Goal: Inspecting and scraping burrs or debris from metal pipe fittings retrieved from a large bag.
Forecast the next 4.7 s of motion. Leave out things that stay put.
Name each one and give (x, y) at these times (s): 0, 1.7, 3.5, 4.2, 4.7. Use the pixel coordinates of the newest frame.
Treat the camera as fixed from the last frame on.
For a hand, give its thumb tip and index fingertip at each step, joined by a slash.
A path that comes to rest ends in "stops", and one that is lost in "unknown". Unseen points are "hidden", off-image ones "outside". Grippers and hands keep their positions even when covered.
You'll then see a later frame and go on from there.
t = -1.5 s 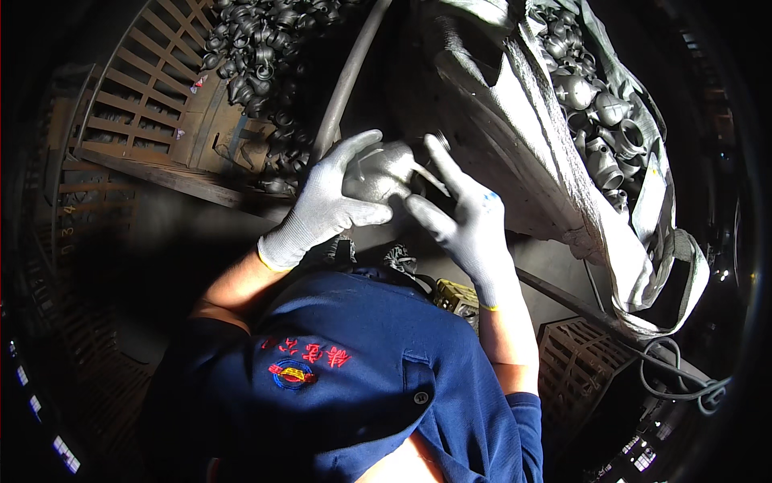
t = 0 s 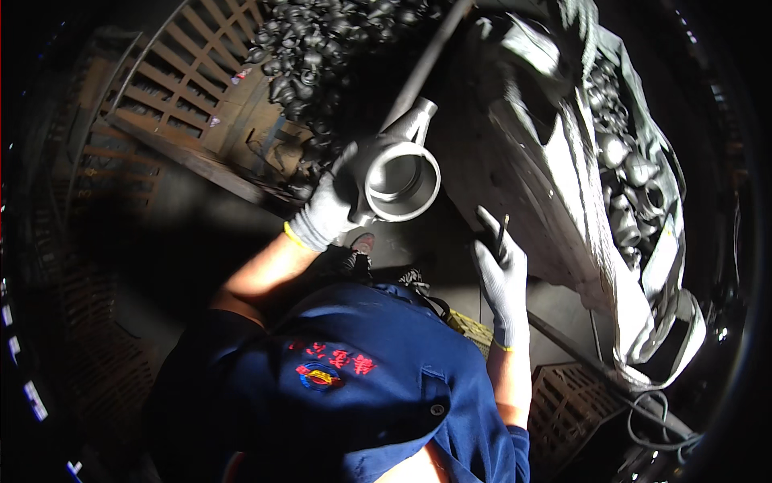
flat metal scraper blade: (502, 235) (461, 253) (576, 201) (523, 196) (521, 197)
gray cast metal pipe fitting: hidden hidden (469, 205) (445, 179) (452, 183)
left hand: (366, 168)/(396, 154) (655, 138)/(656, 120) (418, 156)/(441, 165) (392, 150)/(400, 146) (411, 148)/(419, 147)
right hand: (477, 250)/(480, 217) (465, 281)/(466, 262) (536, 196)/(524, 173) (491, 197)/(493, 185) (498, 199)/(483, 194)

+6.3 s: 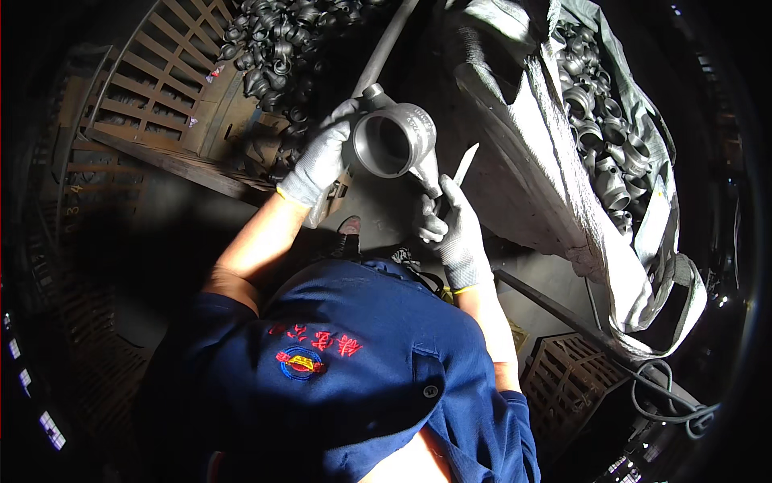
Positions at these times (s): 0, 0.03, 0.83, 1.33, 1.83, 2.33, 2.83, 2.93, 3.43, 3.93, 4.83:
flat metal scraper blade: (463, 168) (460, 167) (482, 196) (438, 216) (470, 213) (484, 203) (502, 188) (503, 164) (433, 114) (433, 131) (460, 141)
gray cast metal pipe fitting: (396, 140) (393, 138) (297, 74) hidden hidden hidden hidden hidden hidden hidden hidden
gray cast metal pipe fitting: hidden hidden hidden (568, 138) (568, 138) (577, 126) (498, 38) (438, 55) (378, 98) (379, 109) (384, 119)
left hand: (354, 120)/(366, 101) (356, 117)/(370, 100) (273, 62)/(294, 57) (299, 37)/(304, 38) (581, 140)/(590, 124) (580, 105)/(579, 98) (469, 30)/(482, 28) (392, 74)/(414, 55) (348, 109)/(352, 92) (336, 90)/(361, 85) (336, 94)/(346, 80)
right hand: (449, 176)/(437, 193) (446, 175)/(434, 191) (462, 206)/(438, 201) (434, 242)/(429, 224) (470, 237)/(466, 219) (480, 244)/(475, 228) (480, 208)/(473, 190) (472, 185)/(466, 163) (406, 144)/(406, 118) (410, 157)/(403, 142) (437, 158)/(426, 143)

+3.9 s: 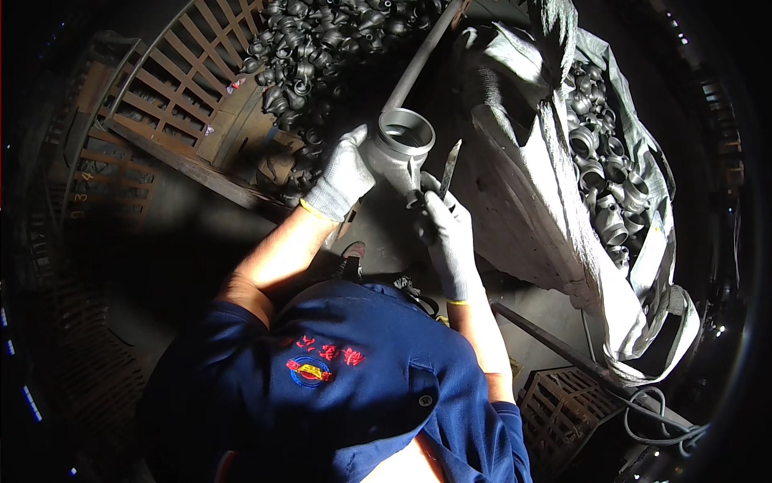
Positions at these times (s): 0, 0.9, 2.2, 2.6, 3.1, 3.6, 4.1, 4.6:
flat metal scraper blade: (449, 170) (473, 181) (455, 186) (441, 182) (454, 221) (491, 253) hidden hidden
gray cast metal pipe fitting: (401, 145) (405, 155) (381, 169) (371, 167) (303, 127) hidden hidden hidden
large white woven bulk bag: (567, 187) (567, 187) (567, 187) (567, 187) (567, 187) (567, 187) (572, 196) (551, 181)
left hand: (360, 123)/(383, 120) (361, 127)/(371, 114) (364, 119)/(368, 124) (349, 119)/(360, 122) (299, 112)/(291, 106) (401, 65)/(411, 44) (516, 85)/(529, 103) (446, 124)/(470, 119)
right hand: (427, 193)/(420, 179) (451, 196)/(441, 181) (435, 198)/(414, 201) (424, 195)/(398, 212) (438, 239)/(421, 238) (478, 267)/(467, 251) (567, 241)/(586, 220) (547, 269)/(559, 244)

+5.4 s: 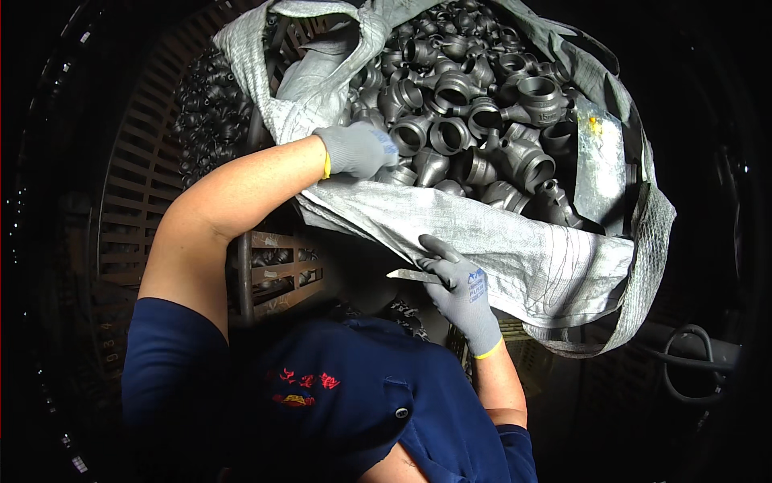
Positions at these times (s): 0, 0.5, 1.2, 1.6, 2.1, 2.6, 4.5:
flat metal scraper blade: (414, 277) (429, 257) (353, 208) (309, 224) (315, 237) (313, 242) (313, 248)
gray cast metal pipe fitting: (351, 147) (361, 144) (226, 228) (214, 251) (227, 258) (235, 264) (194, 233)
left hand: (366, 171)/(387, 173) (348, 137)/(367, 120) (196, 228)/(194, 180) (192, 253)/(187, 213) (196, 251)/(198, 213) (212, 234)/(216, 213) (180, 225)/(179, 227)
right hand: (428, 276)/(424, 263) (426, 271)/(421, 252) (308, 253)/(308, 215) (281, 269)/(282, 239) (301, 258)/(291, 255) (297, 263)/(291, 267) (298, 272)/(293, 279)

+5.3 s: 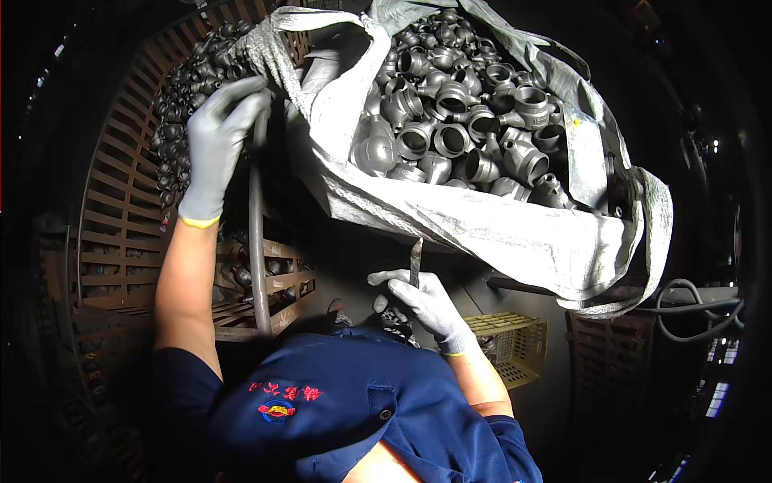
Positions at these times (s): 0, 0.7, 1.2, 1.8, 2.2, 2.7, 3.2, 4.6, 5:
flat metal scraper blade: (415, 262) (462, 254) (460, 244) (355, 222) (364, 231) (368, 239) (363, 242) hidden (358, 241)
gray cast metal pipe fitting: hidden hidden (391, 87) (262, 225) (271, 233) (287, 245) (289, 254) (316, 263) (278, 258)
left hand: (261, 109)/(264, 90) (357, 163)/(392, 151) (382, 87)/(380, 51) (221, 215)/(243, 197) (230, 224)/(239, 208) (243, 242)/(250, 224) (243, 239)/(253, 216) (274, 265)/(288, 253) (253, 268)/(264, 244)
right hand: (391, 281)/(373, 281) (442, 266)/(421, 264) (430, 262)/(410, 255) (312, 273)/(311, 234) (325, 260)/(322, 239) (353, 255)/(334, 263) (355, 253)/(331, 281) (345, 262)/(333, 274) (359, 273)/(350, 247)

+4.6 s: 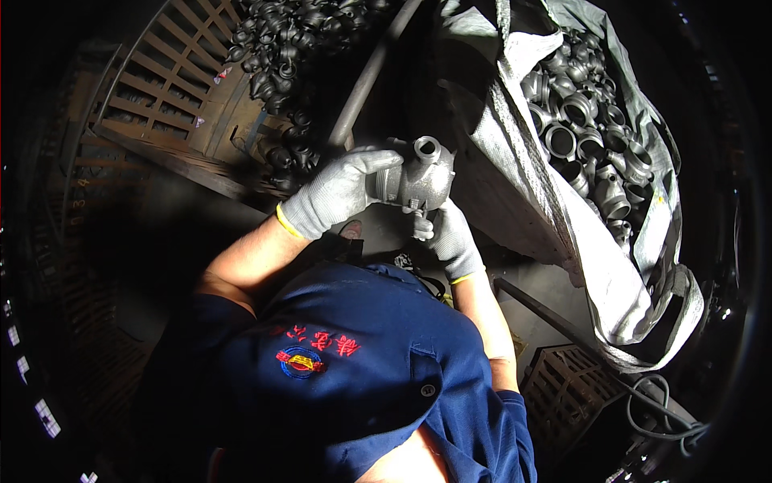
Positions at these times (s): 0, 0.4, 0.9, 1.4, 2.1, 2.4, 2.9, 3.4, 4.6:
flat metal scraper blade: hidden (469, 178) (420, 180) (430, 179) (419, 183) (417, 188) (425, 182) (429, 185) (421, 187)
gray cast metal pipe fitting: (415, 175) (387, 148) (389, 156) (387, 162) (382, 157) (384, 156) (387, 165) (382, 155) (382, 156)
left hand: (383, 152)/(406, 148) (355, 144)/(377, 127) (351, 150)/(370, 136) (353, 152)/(372, 134) (354, 154)/(369, 139) (353, 160)/(372, 149) (341, 148)/(368, 137) (348, 153)/(369, 134) (348, 175)/(363, 145)
right hand: (433, 191)/(415, 196) (457, 207)/(453, 179) (444, 215)/(439, 178) (461, 216)/(450, 183) (447, 225)/(441, 187) (448, 227)/(443, 187) (464, 217)/(447, 187) (445, 221)/(448, 182) (457, 220)/(449, 183)

